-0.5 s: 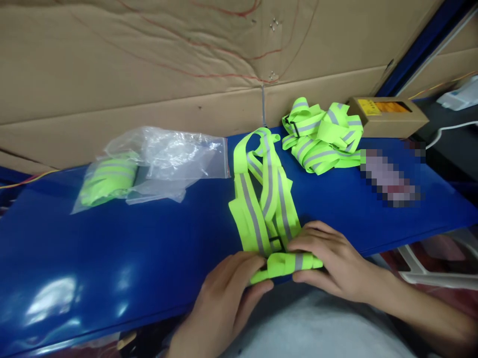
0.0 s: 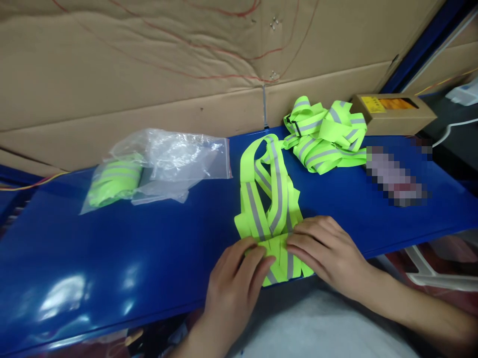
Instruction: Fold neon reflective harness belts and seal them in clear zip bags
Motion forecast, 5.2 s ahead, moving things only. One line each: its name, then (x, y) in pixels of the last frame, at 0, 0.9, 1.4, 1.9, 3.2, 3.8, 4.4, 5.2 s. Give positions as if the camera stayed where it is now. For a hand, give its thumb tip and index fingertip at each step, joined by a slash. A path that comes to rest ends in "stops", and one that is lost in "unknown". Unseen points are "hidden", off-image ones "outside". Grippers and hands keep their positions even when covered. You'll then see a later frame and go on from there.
neon reflective harness belt: (271, 219) (279, 220) (281, 231) (279, 234) (284, 227) (291, 217) (263, 202) (286, 221)
left hand: (267, 263)/(265, 253) (260, 255)/(263, 242) (277, 280)/(272, 249) (264, 247)/(266, 239) (276, 242)/(271, 223) (279, 222)/(275, 213) (266, 211)/(257, 193) (251, 217)/(273, 209)
right hand: (292, 252)/(289, 242) (296, 237)/(294, 227) (304, 272)/(291, 240) (297, 240)/(295, 233) (295, 258)/(295, 225) (291, 230)/(287, 203) (264, 213)/(265, 187) (295, 173)/(271, 186)

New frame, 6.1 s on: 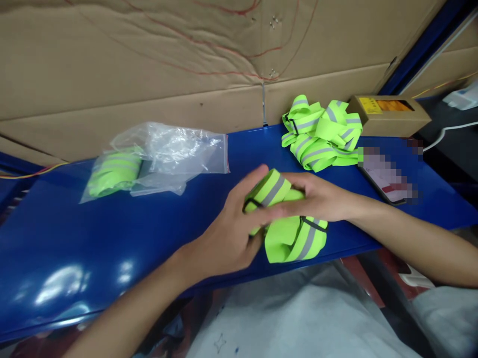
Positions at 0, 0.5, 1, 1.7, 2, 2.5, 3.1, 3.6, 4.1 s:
neon reflective harness belt: (288, 221) (288, 193) (293, 181) (291, 178) (285, 182) (285, 175) (282, 183) (280, 184) (280, 190)
left hand: (266, 227)/(282, 203) (277, 239)/(273, 232) (280, 245)/(281, 234) (263, 205)/(257, 183) (274, 223)/(268, 194) (257, 207)/(264, 199) (266, 212)/(261, 186) (274, 212)/(269, 216) (278, 225)/(274, 245)
right hand: (272, 214)/(263, 202) (293, 164)/(288, 153) (300, 151)/(294, 144) (300, 143)/(296, 148) (290, 153)/(285, 152) (288, 156)/(294, 144) (284, 160)/(290, 144) (279, 168)/(286, 151) (280, 167)/(284, 154)

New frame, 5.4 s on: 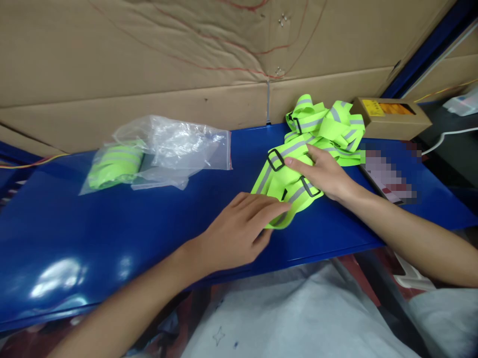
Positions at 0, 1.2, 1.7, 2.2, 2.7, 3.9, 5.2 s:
neon reflective harness belt: (285, 181) (289, 186) (277, 203) (265, 207) (267, 230) (288, 178) (272, 174)
left hand: (268, 226)/(288, 210) (261, 211)/(245, 208) (276, 238)/(278, 220) (264, 221)/(270, 200) (270, 247)/(284, 238) (297, 291)/(290, 252) (285, 247)/(295, 219)
right hand: (285, 159)/(285, 154) (286, 188)/(295, 151) (283, 174)/(290, 154) (279, 175)/(268, 158) (263, 251)/(237, 189) (268, 122)/(264, 108) (305, 257)/(284, 215)

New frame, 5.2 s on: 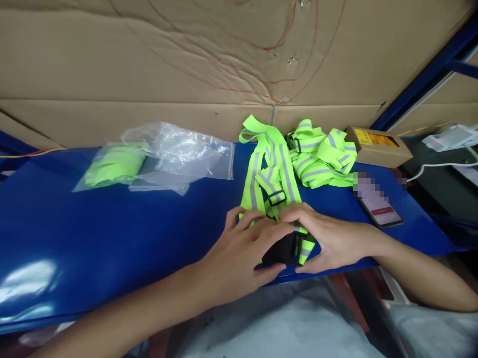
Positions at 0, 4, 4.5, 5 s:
neon reflective harness belt: (273, 189) hidden (216, 242) (213, 233)

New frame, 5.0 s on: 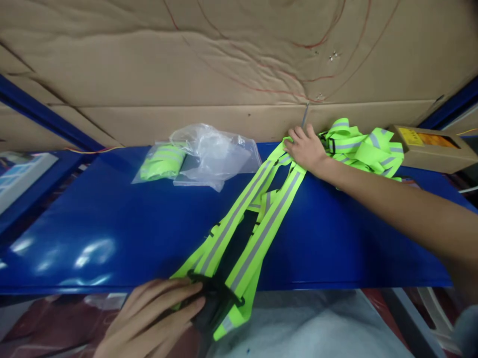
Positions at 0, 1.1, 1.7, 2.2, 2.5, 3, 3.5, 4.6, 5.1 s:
neon reflective harness belt: (246, 229) (255, 219) (260, 208) (268, 207) (267, 211) (262, 212) (261, 225) (270, 223) (270, 214)
left hand: (177, 315)/(207, 299) (206, 287)/(217, 276) (255, 281)/(244, 251) (256, 283)/(236, 240) (235, 272)/(230, 241) (230, 287)/(245, 264) (217, 309)/(249, 300) (232, 308)/(247, 289) (224, 313)/(238, 291)
right hand: (284, 147)/(281, 144) (271, 183)/(264, 173) (243, 240)/(224, 217) (253, 222)/(241, 211) (245, 228)/(237, 212) (247, 260)/(224, 227) (232, 217)/(229, 221) (234, 197)/(243, 204) (289, 278)/(275, 263)

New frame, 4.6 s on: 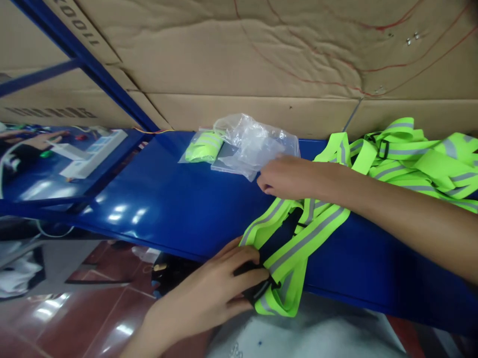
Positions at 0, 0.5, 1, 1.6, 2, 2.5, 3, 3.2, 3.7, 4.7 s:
neon reflective harness belt: (299, 221) (300, 212) (299, 205) (301, 212) (302, 210) (308, 219) stops
left hand: (253, 291)/(269, 278) (245, 294)/(260, 277) (278, 299)/(300, 278) (288, 299)/(311, 294) (290, 304)/(315, 297) (301, 309)/(324, 302) (299, 307)/(325, 304) (300, 307)/(324, 305) (307, 317)/(330, 308) (303, 314)/(325, 304)
right hand: (266, 188)/(273, 196) (312, 280)/(298, 262) (314, 253)/(309, 239) (292, 176)/(290, 159) (301, 160)/(299, 146) (308, 194)/(295, 186) (318, 182)/(309, 180) (317, 175)/(312, 173) (347, 129)/(345, 137) (309, 178)/(317, 187)

